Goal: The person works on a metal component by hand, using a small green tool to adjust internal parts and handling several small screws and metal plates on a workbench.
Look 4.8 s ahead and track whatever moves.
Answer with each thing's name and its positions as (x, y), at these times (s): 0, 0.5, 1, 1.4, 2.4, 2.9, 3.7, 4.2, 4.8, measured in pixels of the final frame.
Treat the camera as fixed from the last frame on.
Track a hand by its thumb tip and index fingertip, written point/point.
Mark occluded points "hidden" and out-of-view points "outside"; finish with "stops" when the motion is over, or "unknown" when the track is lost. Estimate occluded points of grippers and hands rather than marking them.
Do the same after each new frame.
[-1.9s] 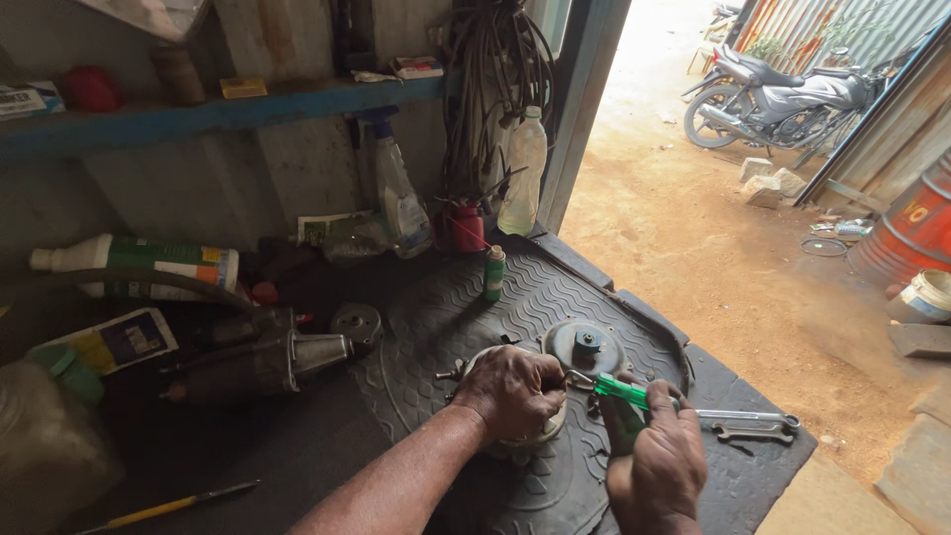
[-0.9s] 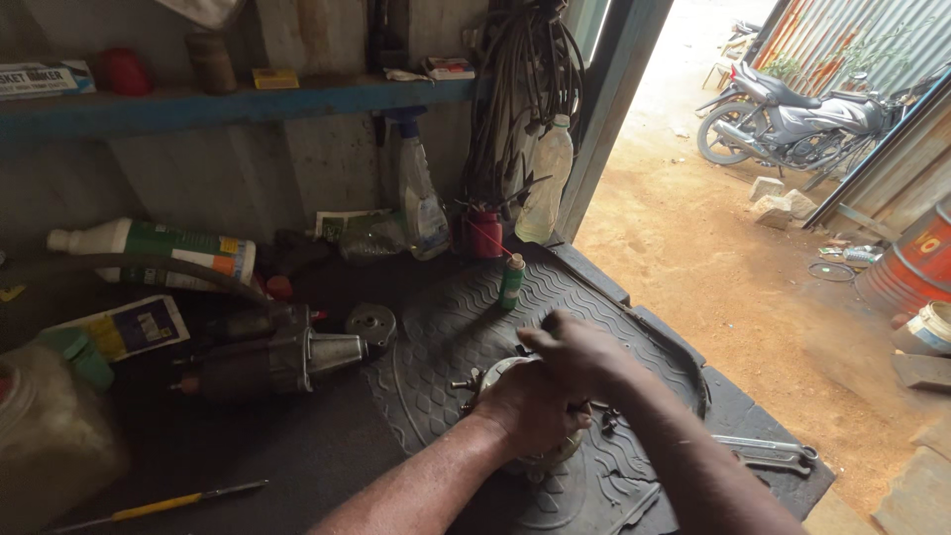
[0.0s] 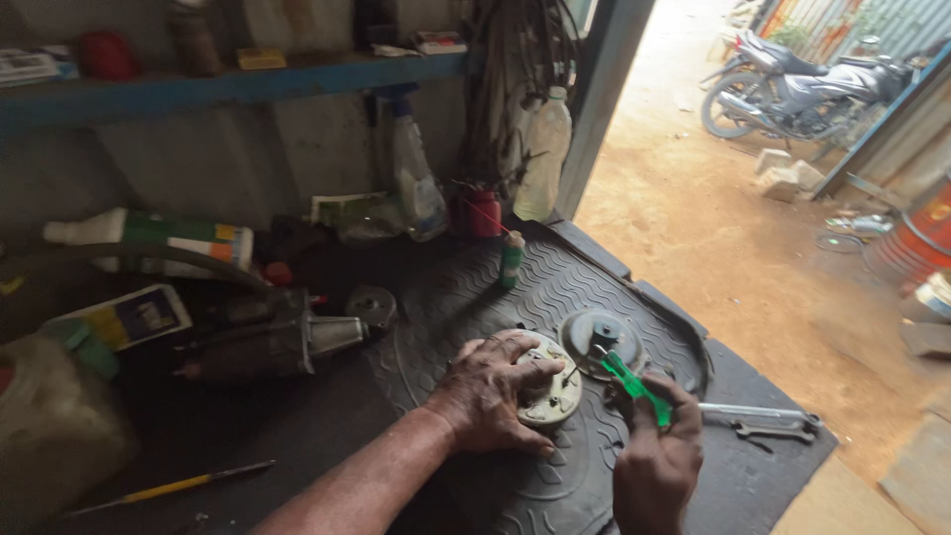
green-handled screwdriver: (632, 386) (550, 286) (609, 420) (573, 469) stops
thin L-shaped hex key: (580, 363) (572, 367) (561, 368) (579, 355) (572, 364) (572, 367) (564, 353) (564, 347) (588, 392)
left hand: (548, 458)/(562, 364) (546, 465)/(553, 374) (555, 450)/(555, 358) (564, 451)/(556, 357) (497, 448)/(447, 408) (489, 447)/(446, 407) (484, 455)/(449, 408) (493, 450)/(454, 410) (494, 455)/(450, 404)
right hand: (638, 395)/(646, 378) (533, 295)/(537, 289) (629, 410)/(632, 390) (597, 358)/(597, 343) (579, 354)/(565, 345) (602, 339)/(596, 324) (578, 354)/(565, 325) (577, 365)/(571, 346) (618, 364)/(617, 339)

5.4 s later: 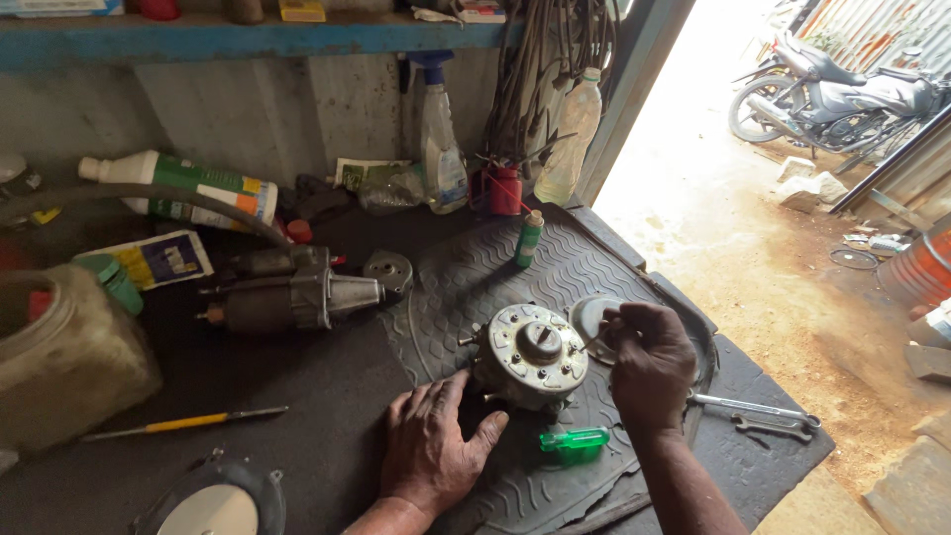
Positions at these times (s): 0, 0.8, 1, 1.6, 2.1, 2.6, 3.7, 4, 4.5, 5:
thin L-shaped hex key: (588, 343) (573, 341) (579, 341) (589, 323) (575, 333) (572, 330) (582, 330) (581, 332) (578, 342) (582, 331)
left hand: (503, 415)/(460, 369) (504, 416)/(462, 367) (503, 416)/(462, 368) (504, 414)/(461, 370) (503, 415)/(462, 369) (505, 414)/(464, 367) (494, 373)/(461, 347) (505, 381)/(471, 347) (525, 413)/(481, 365) (530, 403)/(483, 351)
right hand: (618, 321)/(620, 309) (598, 315)/(595, 310) (604, 318)/(598, 304) (587, 319)/(584, 297) (580, 312)/(570, 298) (589, 330)/(569, 309) (593, 298)/(586, 290) (589, 317)/(581, 289) (586, 326)/(577, 312) (586, 278)/(579, 281)

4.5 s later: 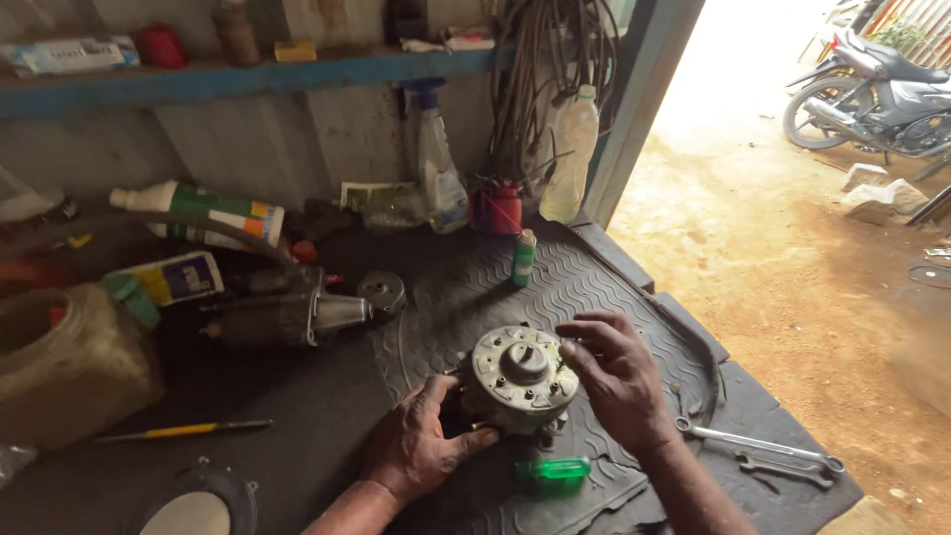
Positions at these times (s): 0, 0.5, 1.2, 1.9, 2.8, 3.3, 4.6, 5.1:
thin L-shaped hex key: (562, 363) (574, 350) (566, 358) (581, 358) (567, 352) stops
left hand: (501, 432)/(464, 380) (506, 423)/(469, 366) (491, 410)/(467, 362) (486, 408)/(466, 348) (484, 401)/(459, 351) stops
right hand: (571, 346)/(563, 331) (579, 295)/(575, 298) (574, 342)/(559, 340) (600, 331)/(598, 324) (592, 326)/(587, 319) (595, 310)/(591, 310) (601, 324)/(601, 309) (575, 322)/(578, 302)

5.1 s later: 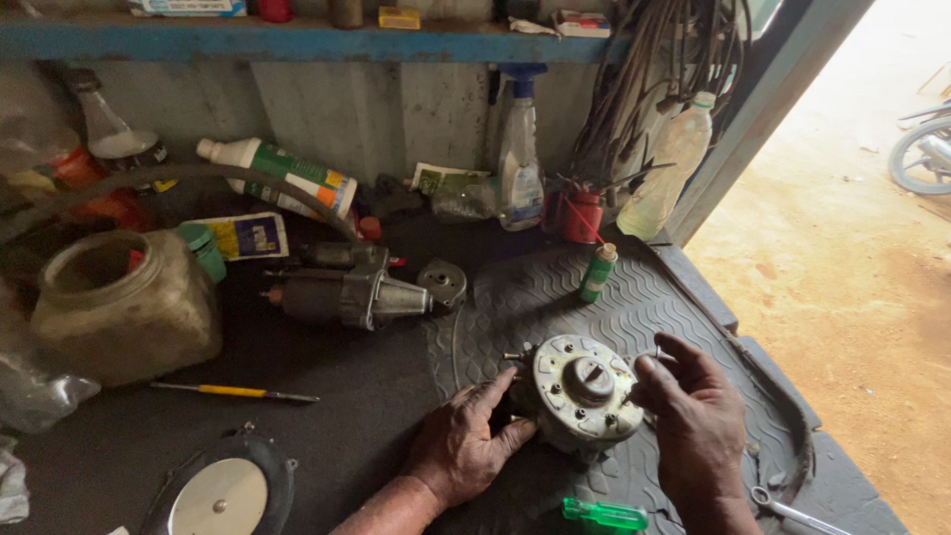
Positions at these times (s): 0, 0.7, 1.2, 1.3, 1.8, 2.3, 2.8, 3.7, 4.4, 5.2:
thin L-shaped hex key: (635, 386) (641, 381) (624, 399) (628, 388) (637, 391) (622, 394) (642, 384) (741, 382) (737, 501) (736, 496)
left hand: (533, 426)/(511, 371) (532, 429)/(510, 372) (532, 427)/(509, 371) (532, 427)/(509, 372) (530, 429)/(510, 372) (532, 426)/(508, 364) (624, 392)/(636, 384) (632, 411)/(635, 388) stops
right hand: (650, 360)/(652, 337) (670, 369)/(657, 334) (641, 378)/(627, 374) (645, 384)/(632, 375) (659, 341)/(652, 344) (640, 382)/(622, 377) (677, 373)/(676, 346) (741, 405)/(748, 385) (731, 498)/(738, 478) (729, 494)/(734, 476)

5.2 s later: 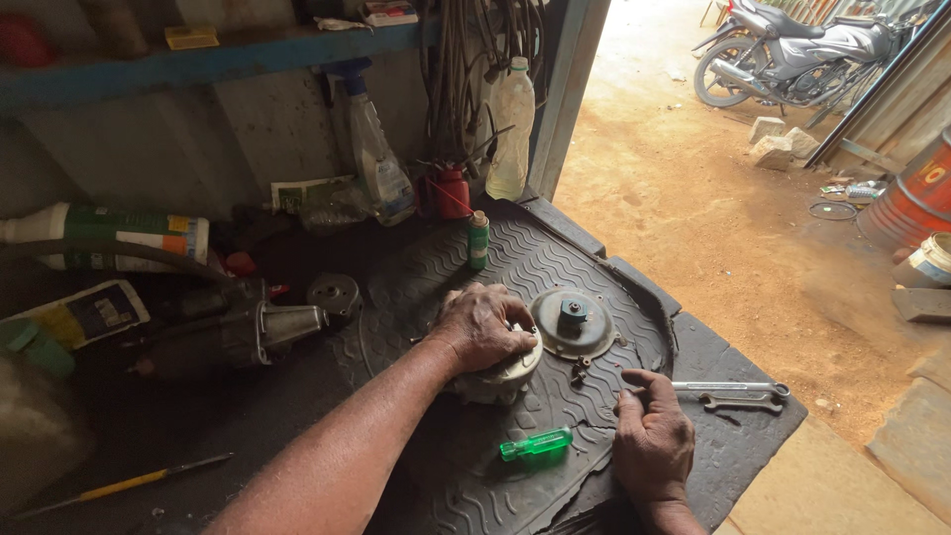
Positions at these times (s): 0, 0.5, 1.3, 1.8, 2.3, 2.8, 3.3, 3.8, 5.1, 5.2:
thin L-shaped hex key: (633, 389) (633, 390) (637, 395) (638, 392) (629, 388) (639, 394) (631, 390) (611, 386) hidden hidden
small dark screw: (514, 328) (409, 354) (197, 407) (329, 471) (415, 449) (494, 429) (567, 411) stops
left hand: (532, 345)/(528, 332) (525, 293)/(518, 292) (204, 414)/(194, 409) (328, 485)/(324, 472) (516, 429)/(508, 414) (578, 393)/(573, 388) (441, 339)/(410, 310) (493, 410)/(437, 335) (487, 417)/(431, 330) (486, 416)/(429, 329)
right hand: (627, 390)/(628, 374) (628, 394)/(630, 379) (632, 397)/(633, 388) (632, 398)/(633, 385) (628, 396)/(631, 378) (631, 395)/(634, 380) (625, 395)/(635, 372) (611, 387)/(618, 368) (531, 359)/(537, 366) (527, 365)/(529, 363)

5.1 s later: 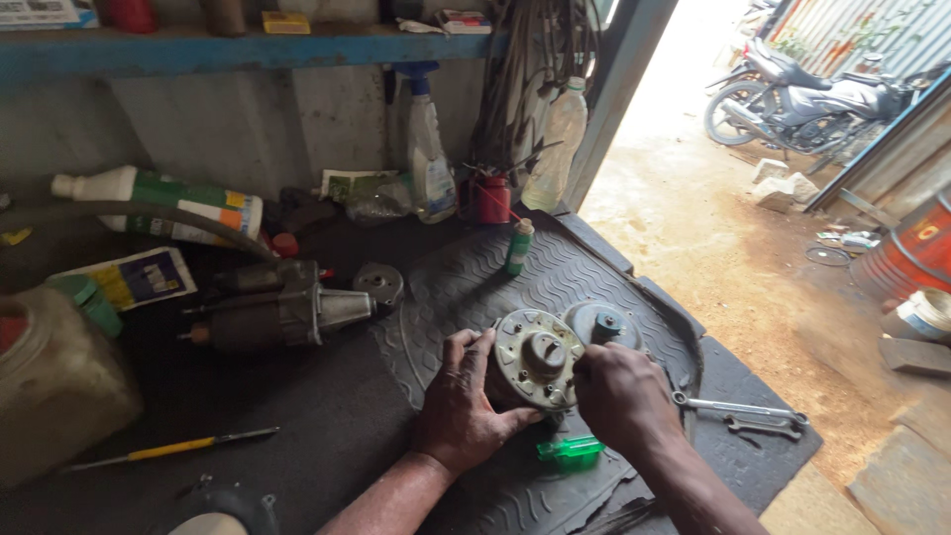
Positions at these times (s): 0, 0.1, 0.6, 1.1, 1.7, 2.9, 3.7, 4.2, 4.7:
thin L-shaped hex key: hidden hidden (581, 382) (584, 365) (557, 346) hidden (580, 367) stops
right hand: (581, 367)/(585, 375) (577, 372)/(576, 371) (571, 384)/(587, 370) (605, 384)/(596, 367) (553, 346)/(551, 329) (574, 320)/(567, 309) (603, 350)/(598, 337) (596, 350)/(590, 333) (597, 350)/(597, 329)

